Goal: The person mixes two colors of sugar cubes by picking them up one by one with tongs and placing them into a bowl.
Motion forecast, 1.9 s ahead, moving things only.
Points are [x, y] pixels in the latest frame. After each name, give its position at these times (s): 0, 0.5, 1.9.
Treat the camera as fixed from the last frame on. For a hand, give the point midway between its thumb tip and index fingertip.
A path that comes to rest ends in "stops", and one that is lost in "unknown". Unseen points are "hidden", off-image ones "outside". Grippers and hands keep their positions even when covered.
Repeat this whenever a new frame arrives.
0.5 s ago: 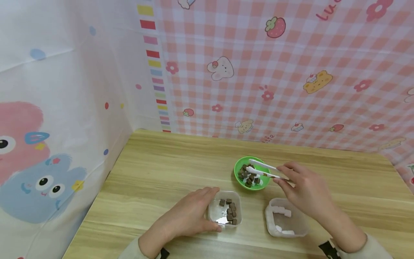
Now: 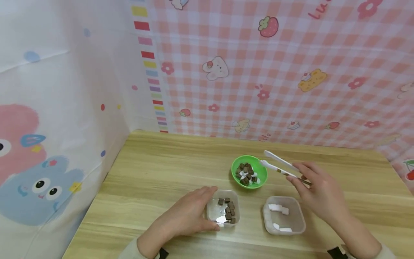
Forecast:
white-tipped tongs: [285, 167] [315, 174] [317, 200]
right hand: [285, 171] [313, 178] [317, 205]

